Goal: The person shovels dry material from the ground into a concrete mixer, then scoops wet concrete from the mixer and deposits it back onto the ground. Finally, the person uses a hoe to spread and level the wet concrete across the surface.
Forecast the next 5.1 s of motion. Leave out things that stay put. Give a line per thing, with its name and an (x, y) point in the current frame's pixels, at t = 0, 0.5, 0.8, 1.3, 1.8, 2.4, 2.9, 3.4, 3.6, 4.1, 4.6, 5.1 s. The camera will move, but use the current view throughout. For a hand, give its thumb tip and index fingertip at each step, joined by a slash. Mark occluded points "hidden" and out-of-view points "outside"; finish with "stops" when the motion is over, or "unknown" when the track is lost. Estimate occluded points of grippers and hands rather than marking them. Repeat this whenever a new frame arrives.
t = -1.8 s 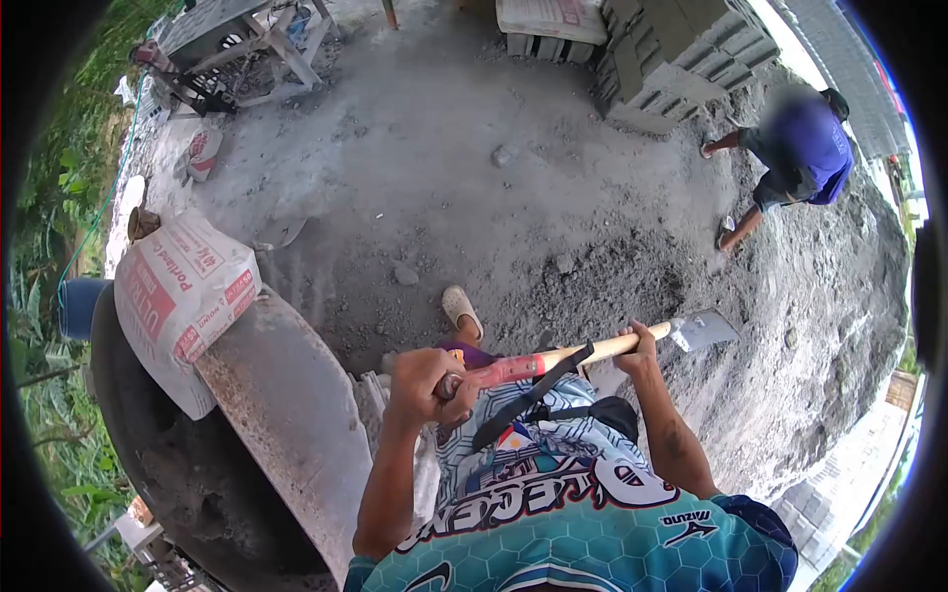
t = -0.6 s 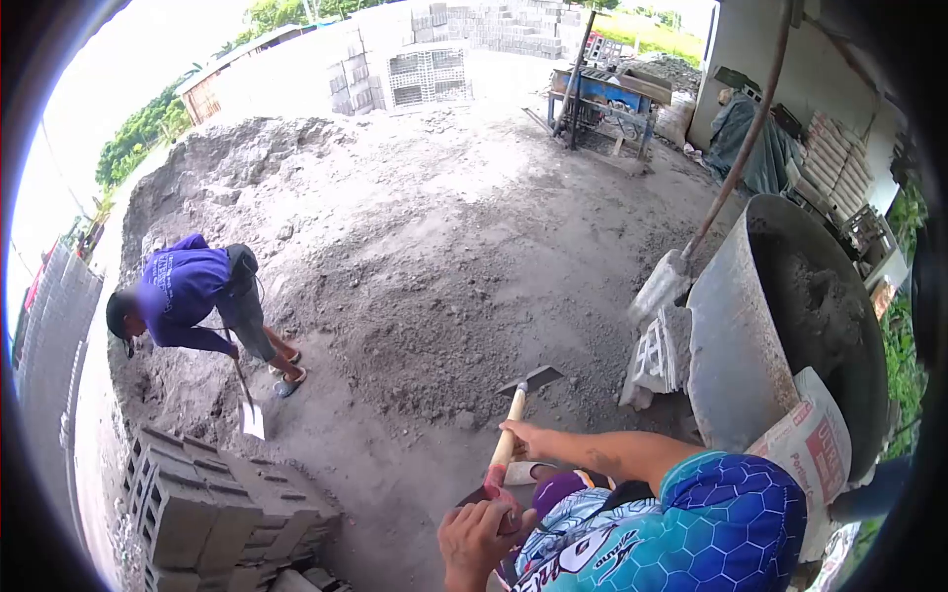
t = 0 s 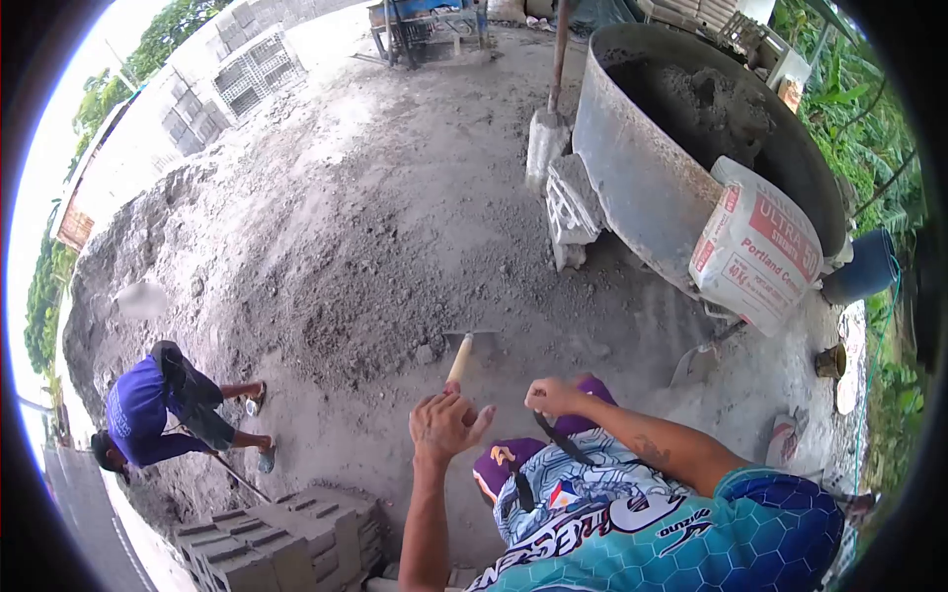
shovel with wooden shaft and red grip: (458, 367) (490, 283) (498, 238) (480, 251) (525, 297) (573, 278) (412, 277) (426, 264) (466, 223) (483, 236) (487, 235) (395, 287)
left hand: (489, 408)/(465, 423) (428, 279)/(430, 287) (444, 236)/(430, 236) (450, 272)/(428, 272) (518, 275)/(509, 294) (530, 276)/(534, 284) (325, 274)/(340, 288) (351, 324)/(368, 321) (426, 270)/(440, 267) (431, 275)/(444, 277) (429, 271)/(443, 271) (303, 308)/(317, 315)
right hand: (527, 403)/(532, 404) (586, 294)/(587, 295) (592, 231)/(593, 235) (505, 296)/(511, 320) (516, 307)/(517, 314) (580, 276)/(589, 277) (418, 290)/(445, 289) (427, 274)/(446, 259) (470, 221)/(485, 209) (482, 248)/(497, 236) (490, 246)/(504, 231) (395, 301)/(420, 292)

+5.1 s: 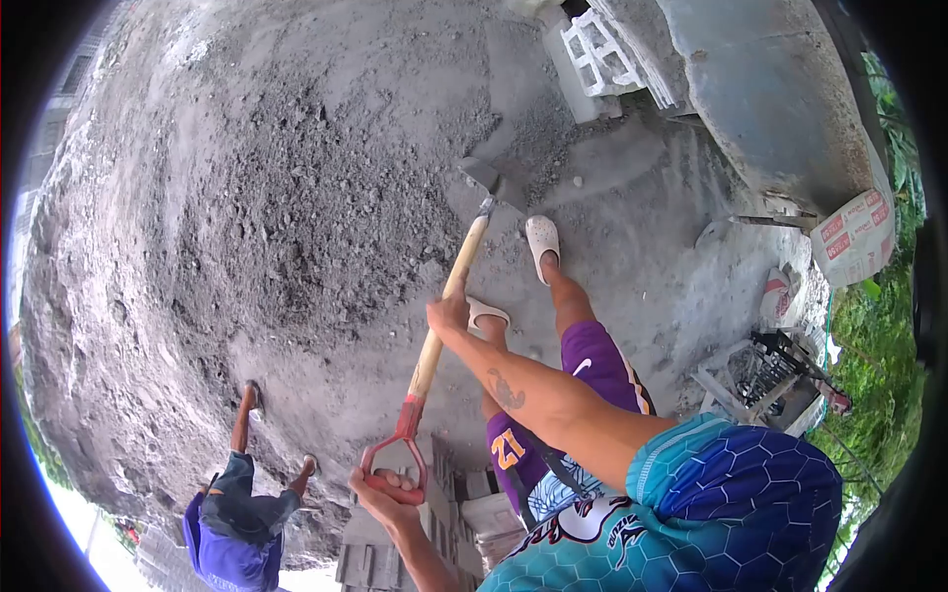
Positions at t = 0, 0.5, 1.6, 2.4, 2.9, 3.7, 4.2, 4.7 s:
shovel with wooden shaft and red grip: (449, 303) (509, 326) (739, 342) (515, 291) (482, 283) (780, 290) (831, 229) (672, 261)
left hand: (352, 472)/(373, 454) (407, 472)/(428, 453) (700, 345)/(681, 342) (496, 271)/(497, 273) (448, 266)/(449, 268) (829, 279)/(822, 279) (880, 263)/(873, 252) (665, 244)/(666, 248)
right hand: (437, 302)/(472, 269) (501, 309)/(536, 284) (785, 379)/(780, 387) (653, 307)/(648, 324) (608, 282)/(608, 298) (758, 370)/(751, 382) (778, 375)/(767, 382) (793, 362)/(782, 359)

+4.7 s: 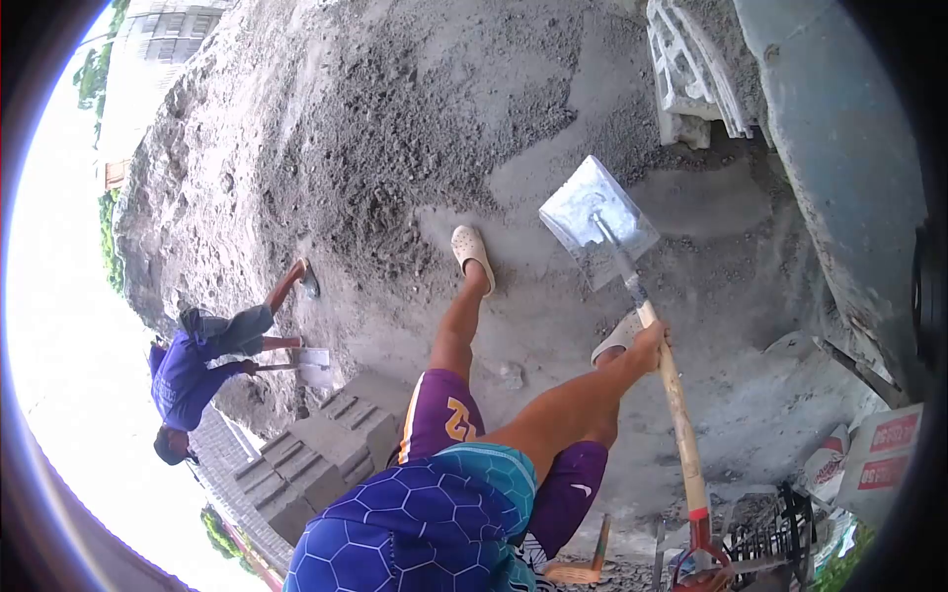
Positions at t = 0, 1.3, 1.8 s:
shovel with wooden shaft and red grip: (659, 348) (472, 240) (895, 287)
left hand: (667, 322)/(665, 328) (459, 215)/(459, 218) unknown
right hand: (726, 575)/(720, 560) (660, 334)/(653, 352) (735, 516)/(715, 525)

